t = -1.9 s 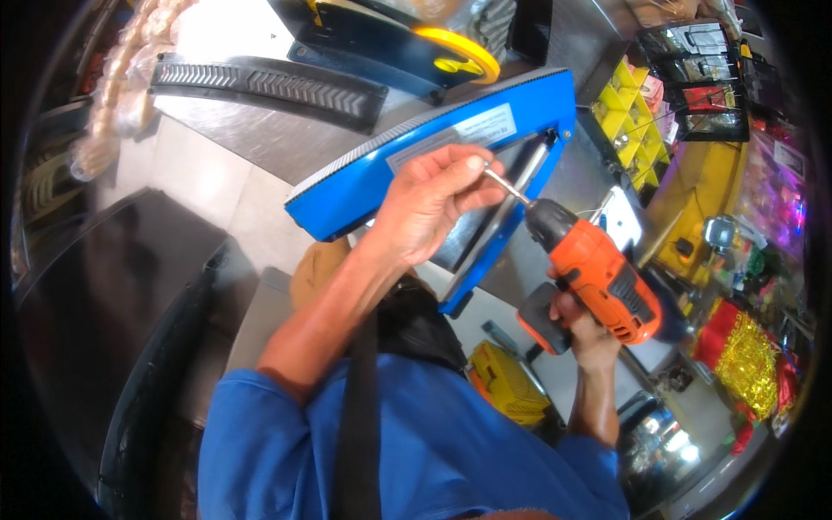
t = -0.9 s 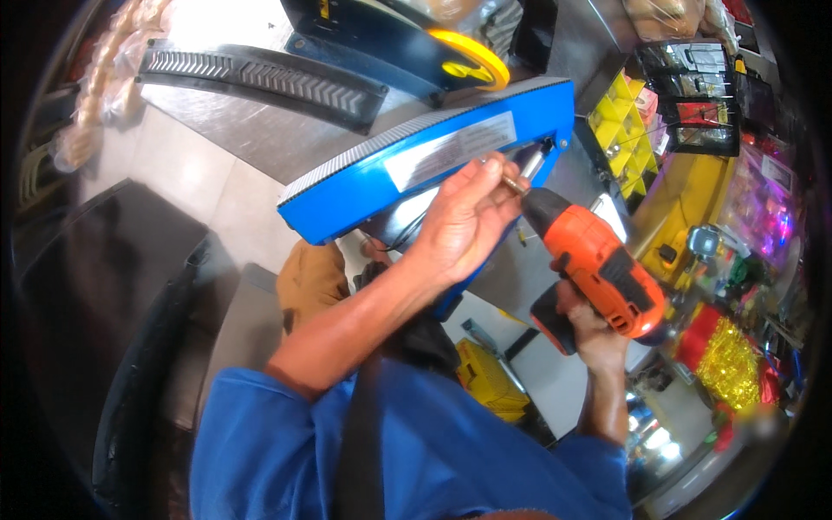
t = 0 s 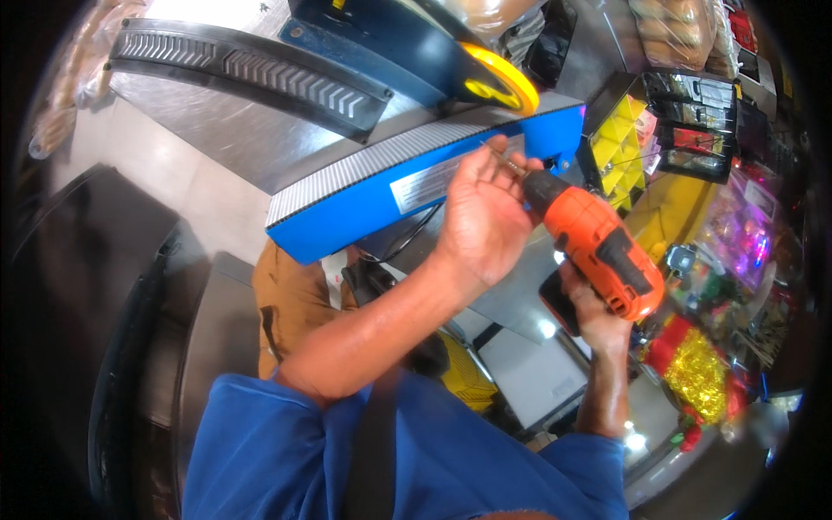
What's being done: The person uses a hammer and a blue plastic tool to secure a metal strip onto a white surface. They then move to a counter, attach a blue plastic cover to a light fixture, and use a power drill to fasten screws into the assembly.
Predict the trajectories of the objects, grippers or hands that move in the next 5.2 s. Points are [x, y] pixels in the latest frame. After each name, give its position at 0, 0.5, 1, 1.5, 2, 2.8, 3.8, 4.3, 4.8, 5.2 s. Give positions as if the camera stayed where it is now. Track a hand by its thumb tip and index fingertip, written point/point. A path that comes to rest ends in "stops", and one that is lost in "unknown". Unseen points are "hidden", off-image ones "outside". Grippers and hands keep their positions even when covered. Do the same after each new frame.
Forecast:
orange cordless drill: [595, 247] [603, 247] [604, 245] [607, 236] [608, 231] [610, 225] [614, 220] [616, 216] stops
left hand: [486, 147]/[500, 143] [486, 148]/[502, 143] [482, 145]/[501, 141] [481, 145]/[503, 136] [460, 210]/[464, 137] [447, 189]/[458, 131] [456, 189]/[469, 131] [467, 187]/[473, 135] stops
right hand: [569, 265]/[573, 238] [572, 271]/[586, 230] [571, 268]/[585, 227] [573, 270]/[582, 209] [579, 256]/[580, 223] [575, 250]/[579, 228] [581, 257]/[584, 211] [583, 253]/[585, 214] stops

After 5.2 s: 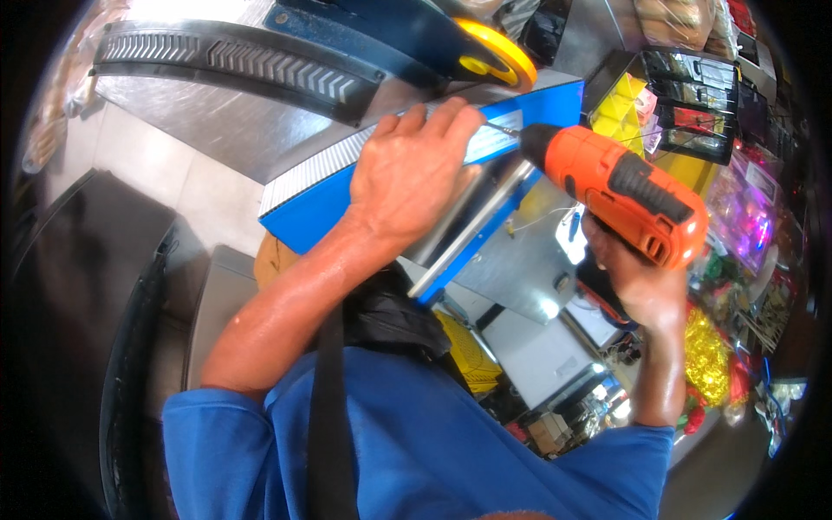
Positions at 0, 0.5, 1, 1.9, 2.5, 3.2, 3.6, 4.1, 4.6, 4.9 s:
orange cordless drill: [620, 192] [619, 193] [620, 192] [620, 195] [619, 196] [615, 243] [606, 303] [553, 326] [531, 279] [531, 253]
blue impulse heat sealer: [421, 156] [420, 157] [420, 156] [420, 157] [420, 157] [431, 153] [457, 161] [466, 180] stops
left hand: [467, 169]/[470, 118] [467, 169]/[470, 118] [468, 168]/[469, 118] [468, 168]/[471, 118] [469, 168]/[472, 116] [471, 151]/[468, 108] [494, 220]/[525, 190] [445, 194]/[452, 181] [578, 470]/[576, 454] outside
right hand: [586, 232]/[586, 198] [587, 232]/[588, 195] [590, 232]/[589, 194] [589, 234]/[589, 196] [586, 232]/[587, 200] [584, 263]/[591, 237] [566, 317]/[574, 297] [528, 313]/[558, 289] [511, 271]/[538, 247] [520, 249]/[548, 224]

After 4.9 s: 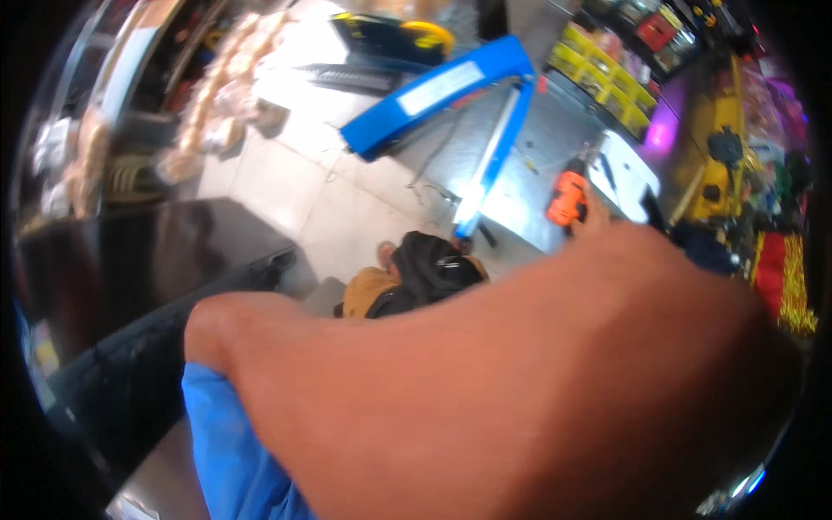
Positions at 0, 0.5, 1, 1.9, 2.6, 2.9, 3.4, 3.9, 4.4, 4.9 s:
orange cordless drill: [568, 199] [566, 223] stops
blue impulse heat sealer: [439, 91] [439, 91] [439, 91] [439, 91] [435, 106] [469, 119] [485, 154] [433, 122] [457, 125] [465, 125]
black strip with chevron slots: [341, 75] [341, 75] [341, 75] [341, 75] [344, 87] [352, 93] [342, 102] [336, 99] stops
left hand: outside [195, 514]/[203, 507] [253, 422]/[267, 373] [181, 169]/[183, 152] [301, 103]/[306, 80] [320, 111]/[324, 90] [326, 138]/[334, 104] [288, 140]/[298, 117] [385, 178]/[403, 159] [407, 168]/[420, 160]
right hand: [574, 218]/[586, 181] [479, 211]/[489, 177] [360, 235]/[362, 226] [295, 153]/[310, 134] [408, 130]/[478, 133] [434, 124]/[499, 146] [463, 149]/[518, 155] [381, 182]/[419, 184] [403, 182]/[420, 187] [383, 188]/[457, 197]

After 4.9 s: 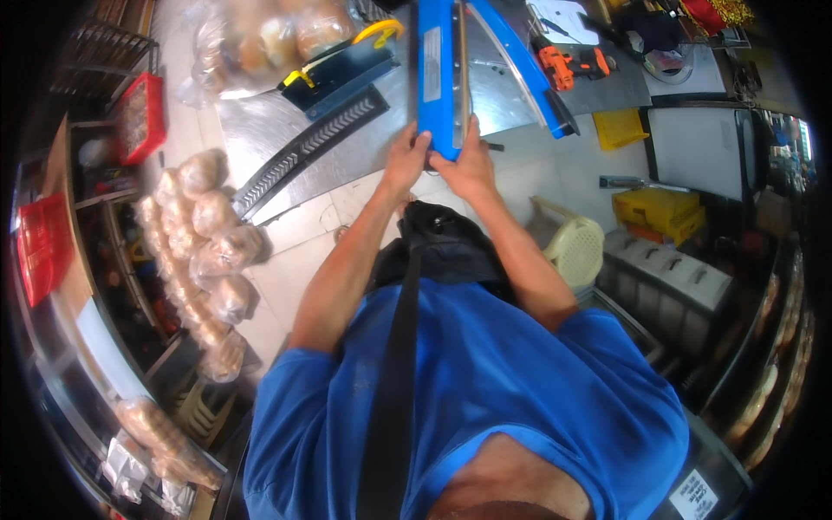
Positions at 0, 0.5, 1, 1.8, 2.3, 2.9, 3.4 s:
blue impulse heat sealer: [439, 68] [447, 63] [447, 56] [440, 62] [441, 53] [436, 40] [436, 40]
left hand: [427, 133]/[421, 124] [438, 119]/[429, 125] [455, 116]/[421, 111] [469, 150]/[426, 121] [466, 137]/[425, 113] [447, 157]/[419, 131] [367, 274]/[372, 264]
right hand: [431, 158]/[480, 116] [430, 157]/[470, 106] [431, 152]/[467, 96] [429, 82]/[438, 37] [418, 66]/[430, 26] [473, 134]/[490, 116] [352, 230]/[357, 236]

